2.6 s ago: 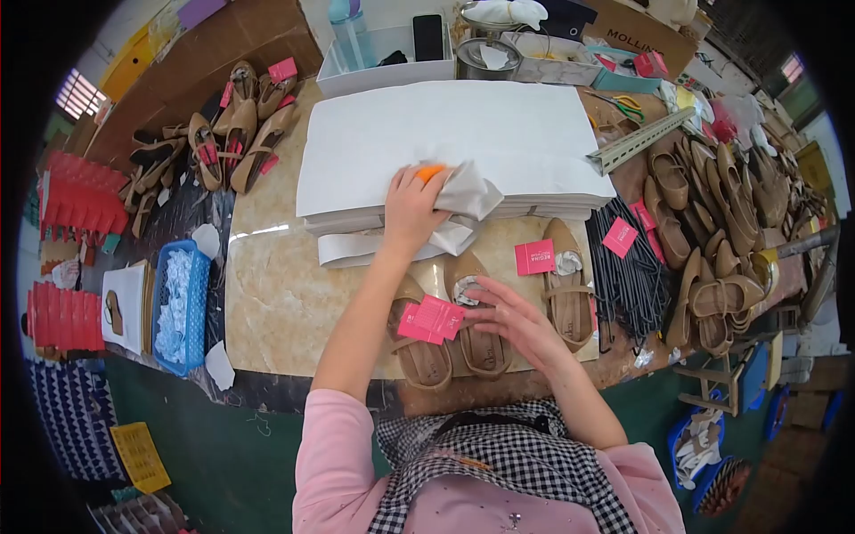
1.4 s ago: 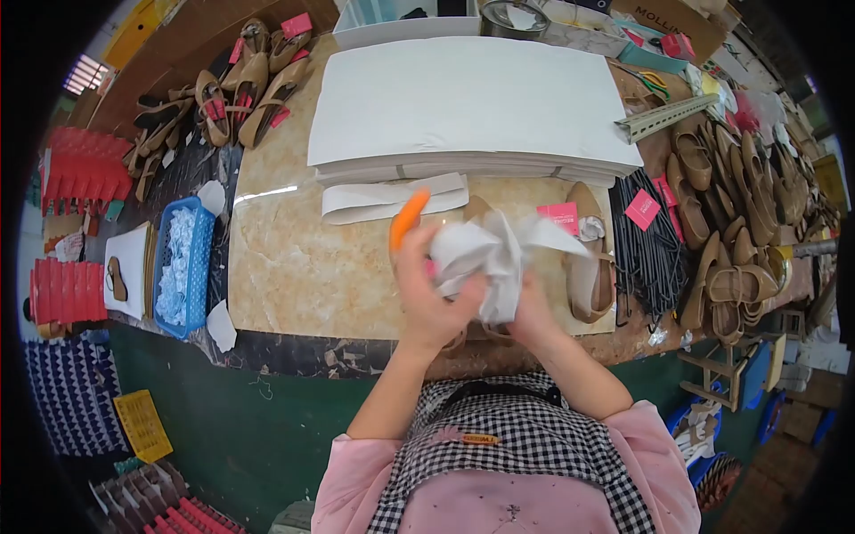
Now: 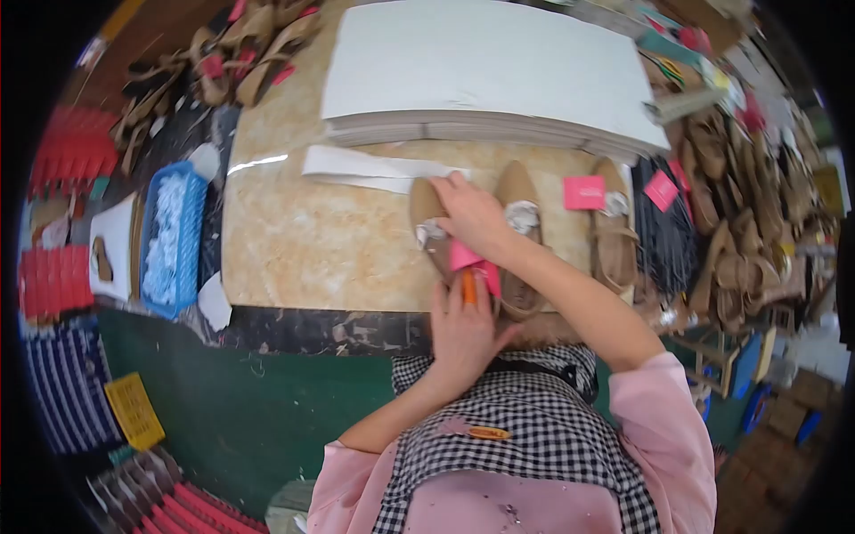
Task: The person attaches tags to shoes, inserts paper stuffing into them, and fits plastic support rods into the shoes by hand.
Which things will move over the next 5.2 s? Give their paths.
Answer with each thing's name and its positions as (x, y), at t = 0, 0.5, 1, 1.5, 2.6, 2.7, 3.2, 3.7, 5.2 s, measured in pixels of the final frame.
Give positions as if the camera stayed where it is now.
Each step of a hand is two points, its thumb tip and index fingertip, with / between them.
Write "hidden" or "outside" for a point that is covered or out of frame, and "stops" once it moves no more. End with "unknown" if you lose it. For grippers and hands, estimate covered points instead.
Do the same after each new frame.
tan flat shoe with pink tag: (448, 247) (557, 246) (529, 188) (476, 175) (437, 227) (369, 250) (442, 246) stops
tan flat shoe with pink tag: (518, 240) (518, 240) (518, 240) (518, 240) (518, 240) (518, 240) (527, 220) (525, 197) (423, 229)
tan flat shoe with pink tag: (612, 227) (612, 227) (612, 227) (612, 227) (612, 227) (612, 227) (612, 227) (612, 227) (520, 190)
white stuffing paper: (432, 234) (508, 193) (489, 138) (438, 134) (402, 192) (351, 222) hidden hidden hidden
black plastic support rod: hidden hidden hidden (591, 247) (452, 248) (377, 258) (378, 280) stops
black plastic support rod: hidden hidden hidden hidden hidden hidden (627, 243) (551, 235) (417, 238)
left hand: (511, 324)/(475, 275) (469, 256)/(491, 249) (451, 189)/(512, 193) (418, 194)/(446, 174) (389, 245)/(429, 229) (346, 255)/(332, 244) (476, 213)/(541, 216) (505, 235)/(496, 187) (506, 215)/(510, 202)
right hand: (441, 220)/(435, 182) (548, 197)/(564, 130) (640, 212)/(647, 216) (567, 292)/(557, 261) (619, 232)/(615, 211) (652, 242)/(659, 251) (630, 268)/(629, 239) (576, 253)/(562, 245) (590, 292)/(583, 251)

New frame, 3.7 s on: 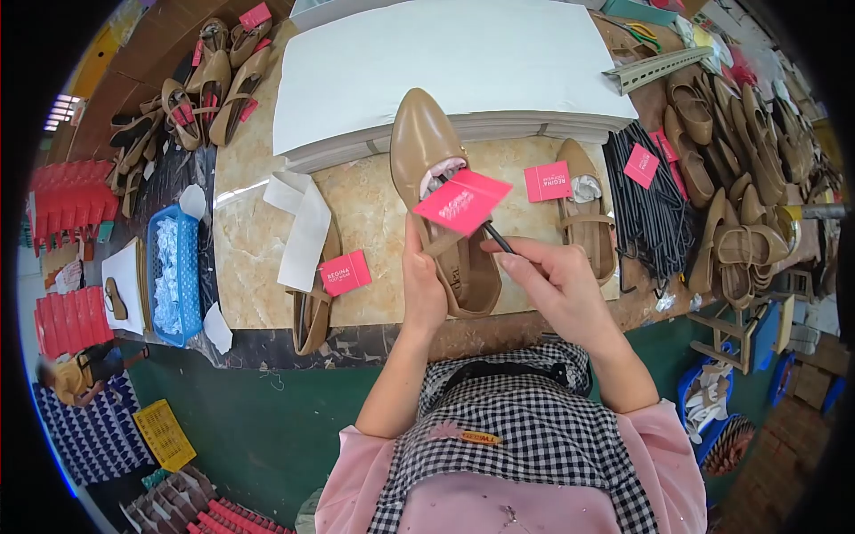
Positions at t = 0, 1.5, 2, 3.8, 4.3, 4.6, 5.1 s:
tan flat shoe with pink tag: (445, 207) (366, 249) (366, 249) hidden hidden hidden hidden
tan flat shoe with pink tag: (585, 211) (459, 195) (453, 213) hidden hidden hidden hidden
tan pointed flat shoe: (751, 246) (751, 246) (751, 246) (751, 246) (762, 243) (671, 193) (469, 249)
tan pointed flat shoe: (691, 111) (691, 111) (691, 111) (691, 111) (691, 111) (691, 111) (702, 132)
black plastic support rod: (496, 238) (364, 258) (364, 258) hidden hidden hidden hidden
black plastic support rod: hidden (512, 239) (479, 209) hidden hidden hidden hidden
left hand: (416, 254)/(428, 197) (443, 225)/(456, 207) (449, 256)/(479, 226) unknown
right hand: (506, 258)/(495, 251) (536, 296)/(526, 252) (494, 244)/(494, 214) unknown

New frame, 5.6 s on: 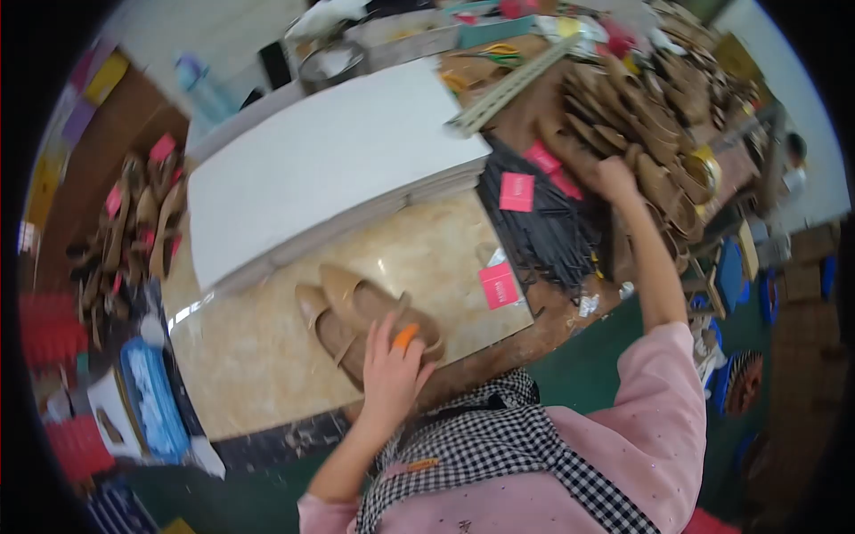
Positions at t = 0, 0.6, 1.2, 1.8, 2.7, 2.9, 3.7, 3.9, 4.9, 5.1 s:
tan pointed flat shoe: (377, 310) (347, 312) (347, 312) (347, 312) (347, 312) (347, 312) (358, 306) (358, 302) (362, 295) (362, 295)
tan pointed flat shoe: (574, 154) (420, 289) (402, 274) (417, 287) (410, 291) stops
white stuffing paper: hidden (313, 167) (435, 353) (405, 286) (412, 269) stops
white stuffing paper: hidden hidden (316, 184) (316, 184) (306, 187) (428, 304) (351, 296) (357, 289) (359, 281) (359, 281)
white stuffing paper: hidden hidden hidden hidden hidden (319, 172) (319, 172) (319, 172) (392, 344) (335, 338)
left hand: (431, 365)/(420, 345) (303, 166)/(288, 142) (426, 363)/(422, 343) (481, 359)/(454, 328) (368, 224)/(356, 223) (428, 359)/(422, 346) (438, 363)/(401, 328) (437, 363)/(398, 327) (349, 352)/(337, 331) (284, 336)/(291, 307)
right hand: (595, 175)/(603, 174) (439, 356)/(436, 344) (430, 341)/(415, 307) (425, 288)/(408, 272) (438, 281)/(446, 236) (427, 298)/(413, 291) (359, 298)/(347, 287) (357, 290)/(345, 259) (364, 339)/(348, 307) (328, 363)/(307, 314)

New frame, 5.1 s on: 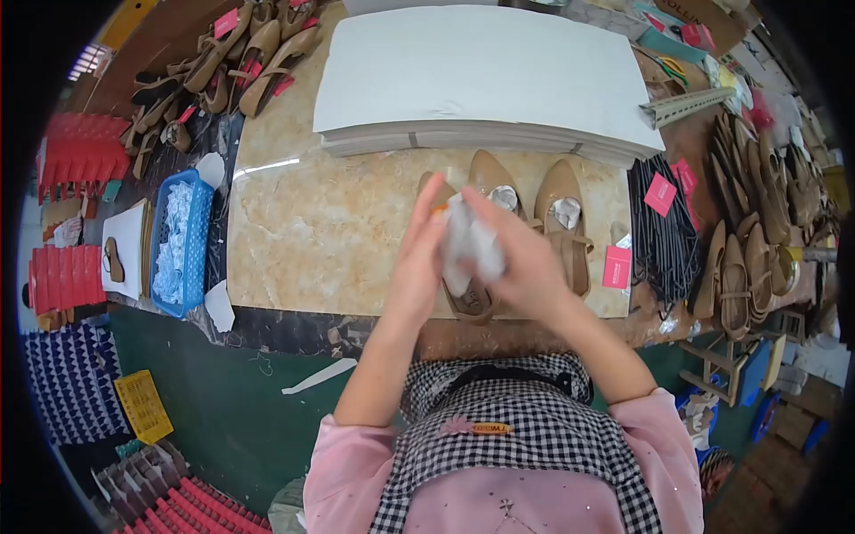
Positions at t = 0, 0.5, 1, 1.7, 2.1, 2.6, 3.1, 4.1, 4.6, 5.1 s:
tan pointed flat shoe: (454, 267) (448, 237) (458, 249) (450, 194) (465, 217) (379, 225) (361, 243) stops
tan pointed flat shoe: (498, 198) (498, 198) (498, 198) (498, 198) (498, 198) (498, 198) (487, 221) (435, 240) (409, 247) (409, 247)
tan pointed flat shoe: (564, 227) (564, 227) (564, 227) (564, 227) (564, 227) (564, 227) (564, 227) (564, 227) (555, 239) (505, 207)
white stuffing paper: (565, 212) (565, 212) (565, 212) (565, 212) (565, 212) (565, 212) (565, 212) (565, 212) (557, 213) (499, 183)
white stuffing paper: (502, 199) (502, 199) (502, 199) (502, 199) (502, 199) (502, 199) (485, 183) (443, 205) (434, 214) (431, 216)
white stuffing paper: (469, 243) (438, 239) (446, 223) (450, 163) (466, 175) (377, 214) hidden hidden hidden hidden
black plastic support rod: hidden hidden hidden (509, 258) (498, 212) (366, 241) (354, 257) stops
black plastic support rod: hidden hidden hidden hidden hidden hidden (570, 251) (458, 255) (405, 258) (405, 258)
left hand: (436, 213)/(452, 186) (506, 319)/(481, 275) (446, 292)/(410, 255) (409, 230)/(435, 202) (441, 272)/(461, 221) (395, 252)/(359, 227) (465, 236)/(484, 224) (427, 247)/(406, 225) (534, 245)/(543, 237) (498, 235)/(496, 217)
right hand: (470, 265)/(474, 202) (441, 242)/(434, 215) (624, 227)/(627, 225) (542, 296)/(528, 271) (531, 251)/(527, 223) (638, 239)/(645, 243) (591, 296)/(588, 273) (628, 246)/(621, 244) (660, 263)/(665, 265) (557, 275)/(548, 250)

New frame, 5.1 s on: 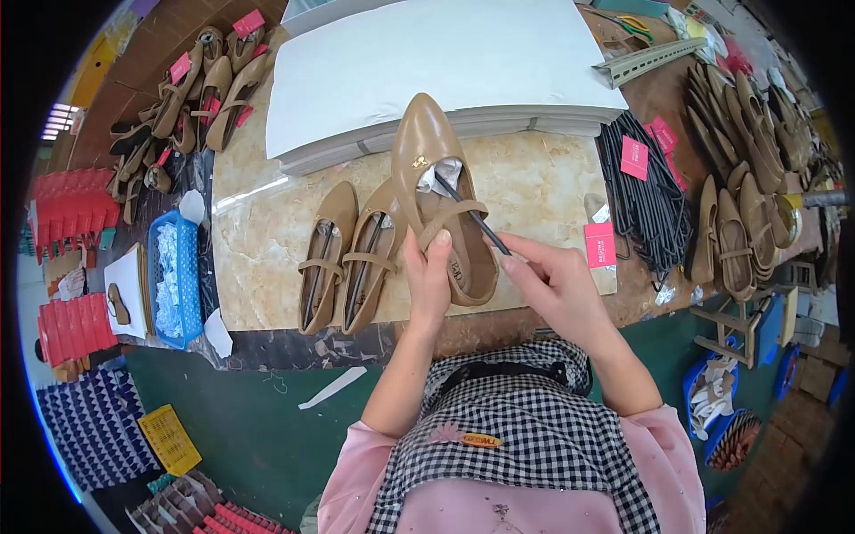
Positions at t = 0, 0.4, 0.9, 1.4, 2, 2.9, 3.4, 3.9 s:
tan pointed flat shoe: (444, 200) (448, 222) (403, 289) hidden hidden hidden hidden hidden
tan pointed flat shoe: (703, 232) (703, 232) (703, 232) (703, 232) (703, 232) (519, 218) (415, 245) (427, 244)
tan pointed flat shoe: hidden hidden hidden hidden (776, 138) (773, 129) (530, 192) (508, 204)
black plastic support rod: (478, 220) (467, 212) (400, 290) hidden hidden hidden hidden hidden
left hand: (443, 230)/(445, 211) (418, 263)/(455, 225) (374, 302)/(353, 267) (84, 156)/(73, 157) (540, 244)/(563, 228) (541, 230)/(531, 219) (410, 255)/(398, 244) (719, 501)/(695, 529)
right hand: (508, 263)/(498, 237) (474, 239)/(476, 217) (514, 251)/(504, 241) (476, 248)/(470, 242) (718, 282)/(727, 273) (764, 159)/(776, 151) (523, 265)/(541, 270) (627, 225)/(623, 217)

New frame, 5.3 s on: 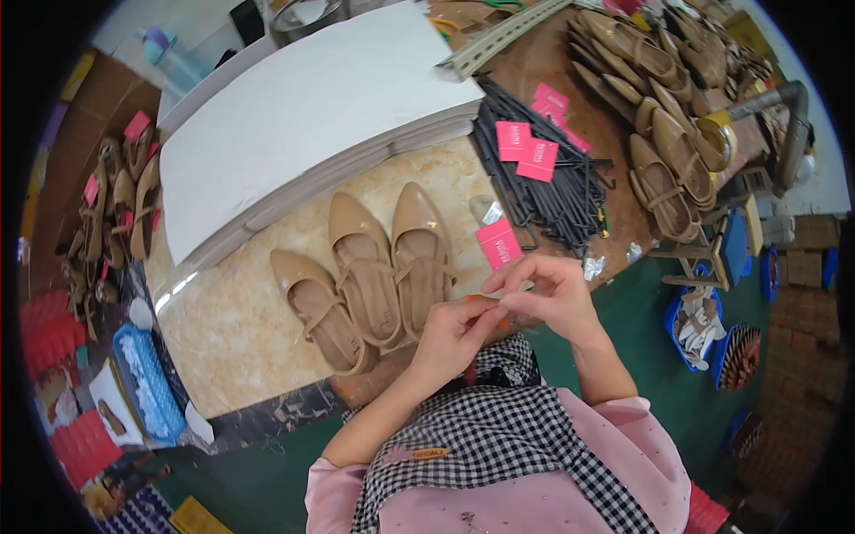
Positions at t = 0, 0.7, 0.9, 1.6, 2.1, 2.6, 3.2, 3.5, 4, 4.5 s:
pink hang tag: (500, 246) (451, 269) (453, 259) (458, 234) (462, 236) (461, 237) (450, 233) (472, 280) (448, 289) (425, 303)
left hand: (501, 313)/(507, 308) (414, 293)/(404, 290) (411, 288)/(404, 284) (396, 279)/(391, 263) (399, 269)/(392, 265) (399, 276)/(394, 263) (396, 263)/(390, 261) (377, 257)/(379, 266) (357, 249)/(367, 262) (389, 273)/(392, 269)
right hand: (502, 297)/(507, 291) (479, 219)/(468, 218) (430, 257)/(420, 248) (413, 259)/(413, 255) (414, 262)/(413, 258) (425, 263)/(425, 259) (418, 258)/(420, 256) (430, 258)/(428, 260) (438, 263)/(417, 285) (416, 278)/(404, 271)

